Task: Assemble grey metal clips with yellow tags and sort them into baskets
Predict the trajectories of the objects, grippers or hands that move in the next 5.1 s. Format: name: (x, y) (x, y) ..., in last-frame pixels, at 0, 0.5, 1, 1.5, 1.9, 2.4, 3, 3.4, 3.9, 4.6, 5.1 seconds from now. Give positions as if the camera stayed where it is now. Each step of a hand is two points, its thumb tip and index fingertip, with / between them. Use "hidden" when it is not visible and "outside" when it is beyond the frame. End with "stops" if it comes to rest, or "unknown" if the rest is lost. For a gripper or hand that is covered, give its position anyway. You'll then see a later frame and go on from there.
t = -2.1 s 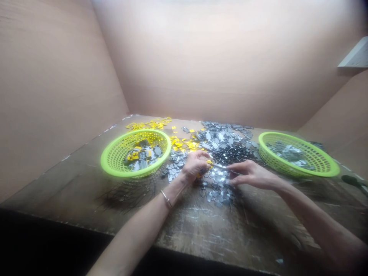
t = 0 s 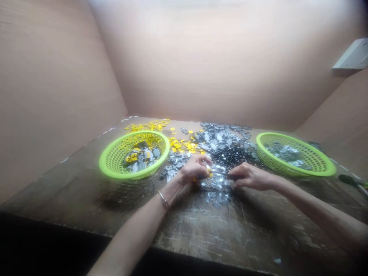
thin dark hand tool: (223, 173) (224, 174) (215, 154) (220, 149) (227, 147) (225, 146) (222, 160) (221, 163) (221, 168) (226, 167) (236, 152)
grey clip with yellow tag: (209, 172) (209, 171) (204, 157) (212, 163) (212, 162) (211, 162) (203, 156) (204, 159) (206, 162) (193, 147) (149, 141)
left hand: (208, 175)/(212, 167) (209, 174)/(212, 166) (202, 155)/(199, 151) (215, 167)/(216, 165) (216, 166)/(217, 168) (217, 167)/(219, 165) (207, 159)/(207, 162) (208, 163)/(208, 163) (212, 165)/(209, 166) (192, 143)/(197, 144) (138, 134)/(149, 130)
right hand: (235, 187)/(235, 187) (233, 187)/(233, 187) (210, 167)/(212, 164) (221, 165)/(220, 161) (222, 163)/(222, 157) (222, 164)/(221, 158) (231, 173)/(222, 165) (226, 174)/(224, 173) (226, 177)/(225, 181) (226, 171)/(228, 175) (233, 151)/(241, 154)

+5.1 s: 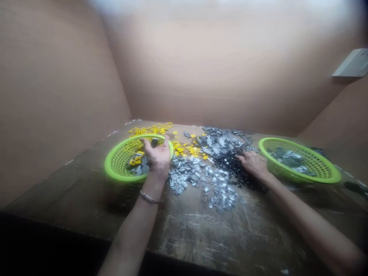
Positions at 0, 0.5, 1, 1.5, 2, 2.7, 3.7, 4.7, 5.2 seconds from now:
flat grey clip body: hidden hidden hidden (209, 148) (210, 143) (215, 163) (192, 155) (194, 157) (202, 163)
left hand: (144, 137)/(154, 134) (207, 160)/(209, 165) (216, 171)/(219, 177) (217, 174)/(220, 178) (214, 167)/(215, 167) (215, 166)/(216, 168) (195, 152)/(194, 153) (197, 155)/(195, 156) (206, 164)/(205, 163)
right hand: (237, 155)/(245, 159) (223, 150)/(226, 150) (216, 151)/(215, 151) (209, 151)/(212, 146) (211, 143)/(212, 142) (220, 162)/(220, 165) (210, 159)/(209, 161) (215, 172)/(215, 173) (227, 172)/(226, 173)

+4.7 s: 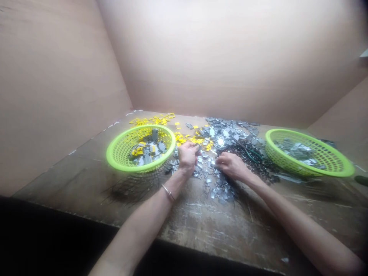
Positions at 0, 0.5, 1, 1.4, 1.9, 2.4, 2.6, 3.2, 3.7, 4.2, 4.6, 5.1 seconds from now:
flat grey clip body: (196, 148) (205, 154) (210, 156) (210, 156) (216, 162) (211, 159) (216, 164) (218, 165) (222, 167) (221, 165) (221, 165) (217, 166)
left hand: (199, 146)/(197, 147) (208, 155)/(208, 154) (215, 161)/(215, 156) (214, 160)/(211, 151) (219, 161)/(215, 155) (211, 161)/(212, 153) (219, 162)/(219, 162) (221, 162)/(220, 164) (225, 175)/(228, 164) (224, 168)/(221, 163) (223, 170)/(221, 165) (221, 162)/(221, 163)
right hand: (218, 163)/(217, 164) (230, 164)/(229, 164) (232, 163)/(229, 164) (229, 164)/(227, 165) (229, 162)/(223, 162) (227, 166)/(225, 168) (228, 164)/(224, 161) (227, 168)/(221, 166) (231, 167)/(227, 164) (228, 168)/(226, 166) (228, 168)/(224, 168) (228, 168)/(223, 170)

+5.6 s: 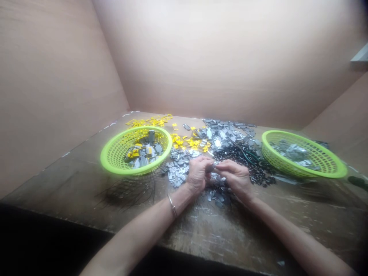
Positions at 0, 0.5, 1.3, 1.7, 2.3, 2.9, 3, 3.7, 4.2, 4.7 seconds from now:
flat grey clip body: (211, 167) (211, 167) (214, 167) (216, 165) (208, 159) (219, 164) (219, 164) (219, 168) (204, 158) (210, 163)
left hand: (213, 162)/(213, 163) (214, 162)/(215, 163) (219, 167)/(219, 171) (220, 164)/(220, 168) (213, 161)/(210, 158) (219, 169)/(220, 171) (220, 169)/(221, 171) (223, 170)/(226, 164) (210, 158)/(206, 157) (214, 165)/(212, 163)
right hand: (218, 171)/(217, 169) (219, 169)/(218, 168) (225, 173)/(216, 169) (226, 166)/(221, 161) (221, 167)/(217, 165) (224, 163)/(222, 167) (225, 163)/(224, 168) (219, 168)/(221, 170) (227, 161)/(225, 161) (227, 162)/(223, 163)

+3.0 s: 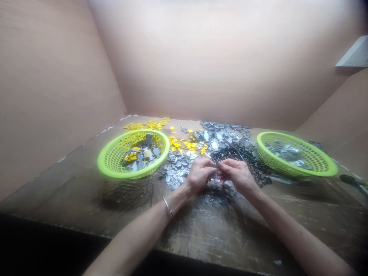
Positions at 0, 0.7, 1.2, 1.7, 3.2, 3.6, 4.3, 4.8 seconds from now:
flat grey clip body: (216, 166) (216, 169) (201, 160) (207, 165) (210, 171) (208, 169) (209, 170) (207, 172)
left hand: (217, 171)/(218, 172) (219, 171)/(222, 165) (206, 160)/(203, 159) (211, 167)/(209, 165) (215, 165)/(212, 168) (210, 164)/(208, 167) (213, 163)/(212, 168) (211, 161)/(212, 167)
right hand: (221, 164)/(220, 169) (216, 170)/(218, 172) (223, 163)/(222, 163) (223, 164)/(220, 165) (218, 172)/(214, 173) (215, 172)/(211, 171) (215, 172)/(214, 168) (215, 175)/(210, 174)

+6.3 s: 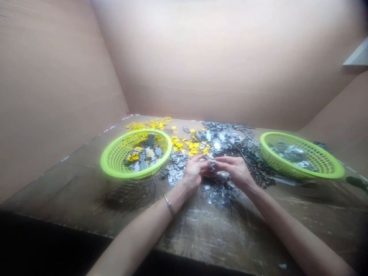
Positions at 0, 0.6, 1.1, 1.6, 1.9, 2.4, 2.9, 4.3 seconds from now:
right hand: (218, 163)/(214, 160) (217, 166)/(213, 161) (216, 166)/(212, 162) (216, 166)/(212, 163) (216, 165)/(213, 164) (219, 168)/(211, 165) (220, 170)/(211, 166) (218, 168)/(210, 168)

